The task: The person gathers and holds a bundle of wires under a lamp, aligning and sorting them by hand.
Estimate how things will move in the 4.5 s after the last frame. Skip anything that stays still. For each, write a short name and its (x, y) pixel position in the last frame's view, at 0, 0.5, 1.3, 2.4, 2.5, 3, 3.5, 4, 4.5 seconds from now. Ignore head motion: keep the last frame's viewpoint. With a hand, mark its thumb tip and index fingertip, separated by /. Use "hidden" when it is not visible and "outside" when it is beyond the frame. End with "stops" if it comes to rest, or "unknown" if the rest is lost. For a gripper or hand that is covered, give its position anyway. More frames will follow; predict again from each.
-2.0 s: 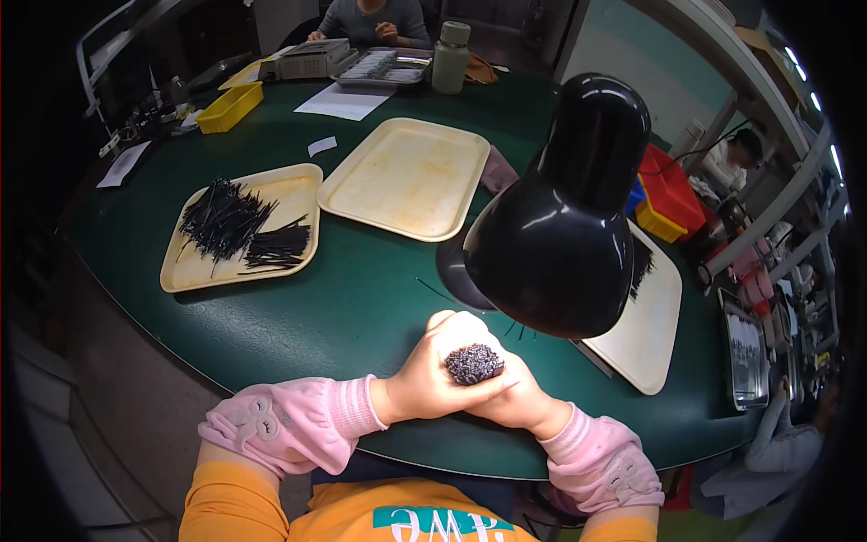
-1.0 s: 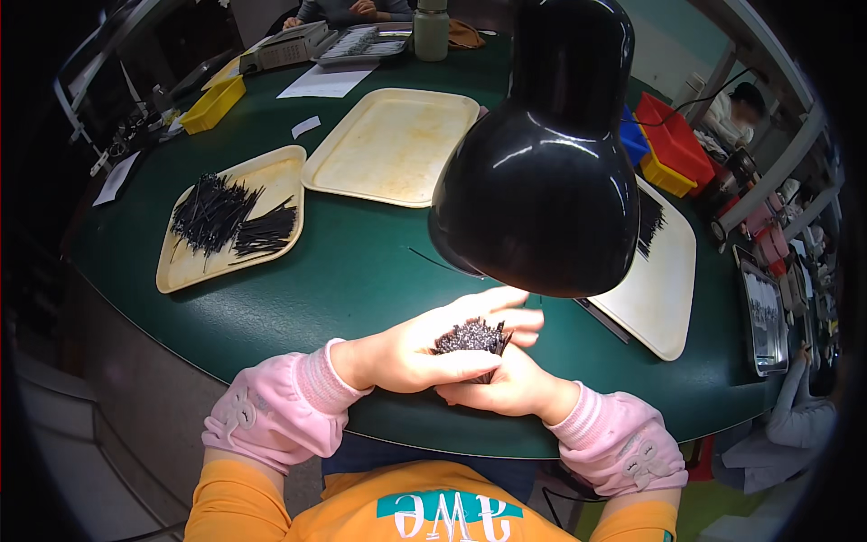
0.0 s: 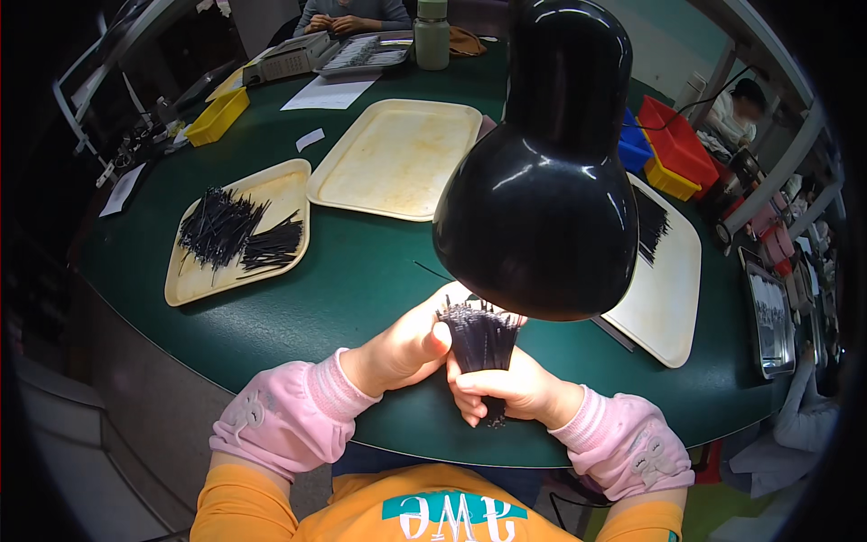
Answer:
bundle of black wires: (482, 358) (441, 329) (476, 352) (457, 360) (457, 360) (454, 367) (456, 371) (453, 362) (454, 360)
left hand: (468, 339)/(503, 279) (483, 340)/(474, 326) (504, 364)/(500, 349) (497, 374)/(507, 364) (497, 374)/(505, 365) (488, 371)/(502, 366) (488, 373)/(504, 363) (490, 373)/(503, 367) (490, 366)/(504, 367)
right hand: (460, 382)/(455, 383) (499, 364)/(492, 343) (517, 356)/(511, 319) (589, 251)/(552, 228) (589, 251)/(553, 228) (581, 251)/(547, 229) (565, 257)/(531, 237) (560, 258)/(528, 237) (589, 245)/(555, 220)

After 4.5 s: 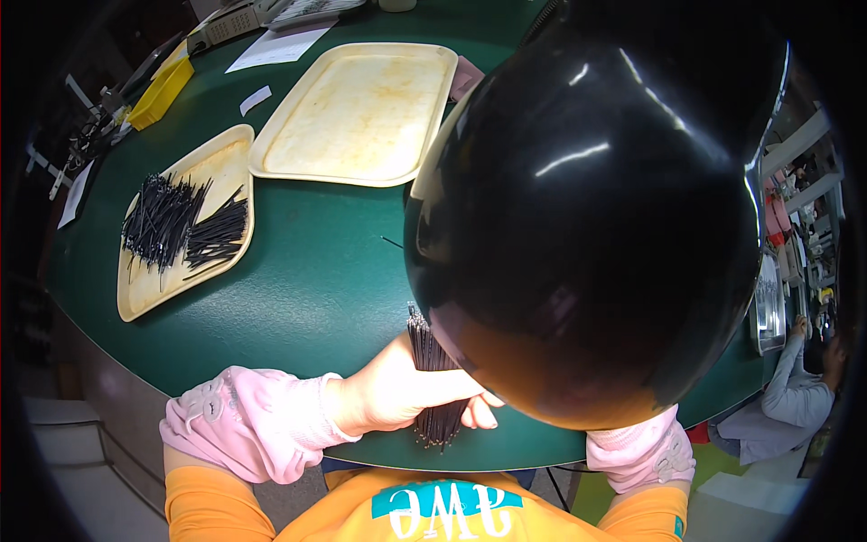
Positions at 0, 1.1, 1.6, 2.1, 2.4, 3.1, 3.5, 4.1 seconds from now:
bundle of black wires: (439, 369) (439, 370) (440, 380) (443, 406) stops
left hand: (484, 377)/(500, 371) (486, 386)/(500, 369) (476, 388)/(493, 372) (486, 390)/(498, 373) (480, 387)/(496, 369) (482, 388)/(494, 362) (468, 389)/(490, 371) (483, 395)/(497, 366)
right hand: (619, 234)/(567, 193) (584, 259)/(532, 217) (588, 252)/(536, 212) (584, 255)/(530, 210) (576, 260)/(522, 215) (576, 259)/(523, 213) (564, 263)/(513, 218) unknown

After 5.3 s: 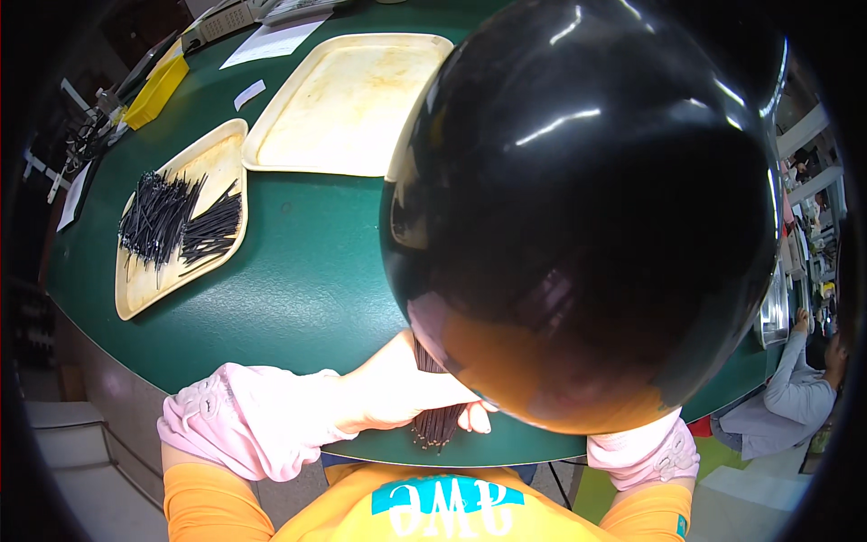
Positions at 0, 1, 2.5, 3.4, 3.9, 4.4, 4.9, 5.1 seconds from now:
left hand: (486, 386)/(496, 384) (478, 377)/(492, 354) (475, 369)/(489, 341) (481, 396)/(496, 366) (469, 382)/(488, 352) (475, 388)/(496, 371) (478, 380)/(497, 355) (483, 376)/(502, 351)

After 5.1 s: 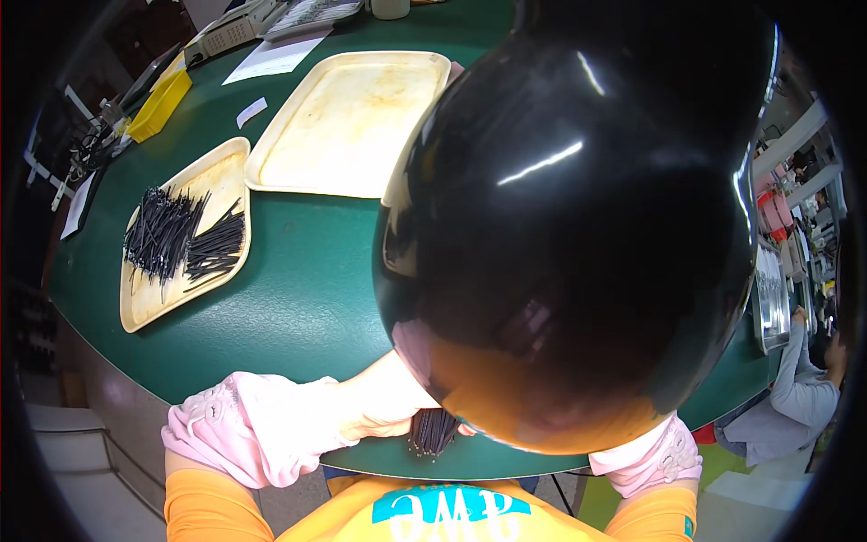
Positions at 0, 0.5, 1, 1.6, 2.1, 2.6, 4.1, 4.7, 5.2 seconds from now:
left hand: (475, 396)/(495, 371) (472, 406)/(489, 379) (468, 408)/(490, 383) (464, 392)/(480, 373) (472, 402)/(487, 391) (474, 406)/(490, 391) (476, 395)/(486, 374) (480, 396)/(490, 379) (465, 399)/(484, 371)
right hand: (516, 335)/(500, 361) (550, 293)/(511, 308) (562, 268)/(504, 269) (567, 250)/(488, 243) (572, 249)/(488, 232) (568, 265)/(499, 232) (593, 257)/(583, 218) (561, 307)/(542, 258) (569, 311)/(539, 257)

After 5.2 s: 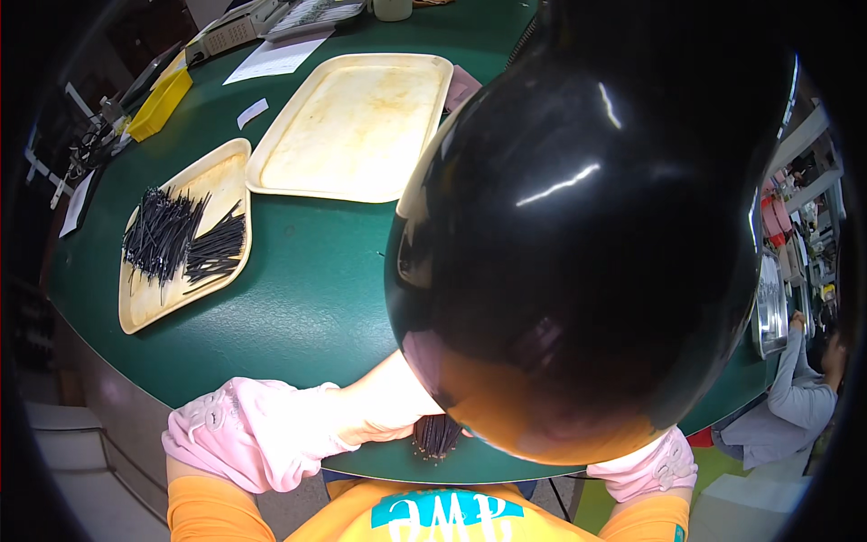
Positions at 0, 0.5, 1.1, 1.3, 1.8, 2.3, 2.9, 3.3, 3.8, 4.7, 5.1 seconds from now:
bundle of black wires: (436, 425) (437, 428) (437, 427) (415, 379) (435, 422) (430, 440) (433, 430) stops
left hand: (470, 401)/(489, 374) (474, 405)/(494, 371) (483, 405)/(502, 364) (468, 407)/(479, 378) (485, 402)/(488, 388) (469, 390)/(481, 358) (456, 401)/(475, 370) (452, 384)/(461, 366) (457, 379)/(473, 356) (469, 391)/(486, 365) (467, 392)/(483, 364)
right hand: (572, 317)/(545, 266) (602, 306)/(566, 247) (618, 294)/(568, 230) (575, 305)/(525, 246) (587, 275)/(506, 240) unknown

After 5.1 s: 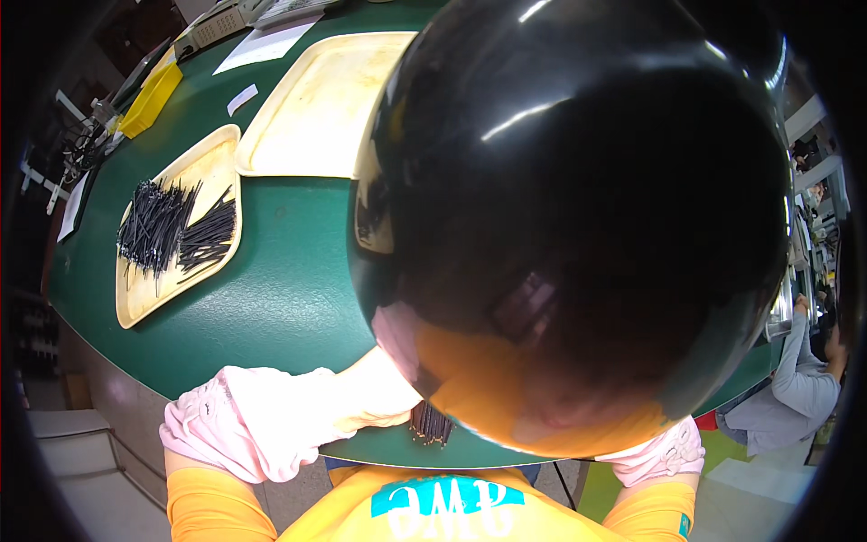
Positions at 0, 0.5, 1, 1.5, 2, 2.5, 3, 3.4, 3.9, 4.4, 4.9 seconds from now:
bundle of black wires: (429, 417) (436, 409) (435, 402) (435, 399) (435, 396) (433, 396) (431, 384) (432, 383) (432, 395) (435, 386) (433, 382)
left hand: (463, 372)/(480, 343) (467, 380)/(482, 349) (478, 372)/(489, 349) (480, 375)/(492, 359) (476, 371)/(492, 352) (479, 377)/(495, 355) (478, 370)/(500, 348) (482, 383)/(494, 378) (473, 376)/(488, 359) (483, 379)/(494, 363) (480, 373)/(493, 352)

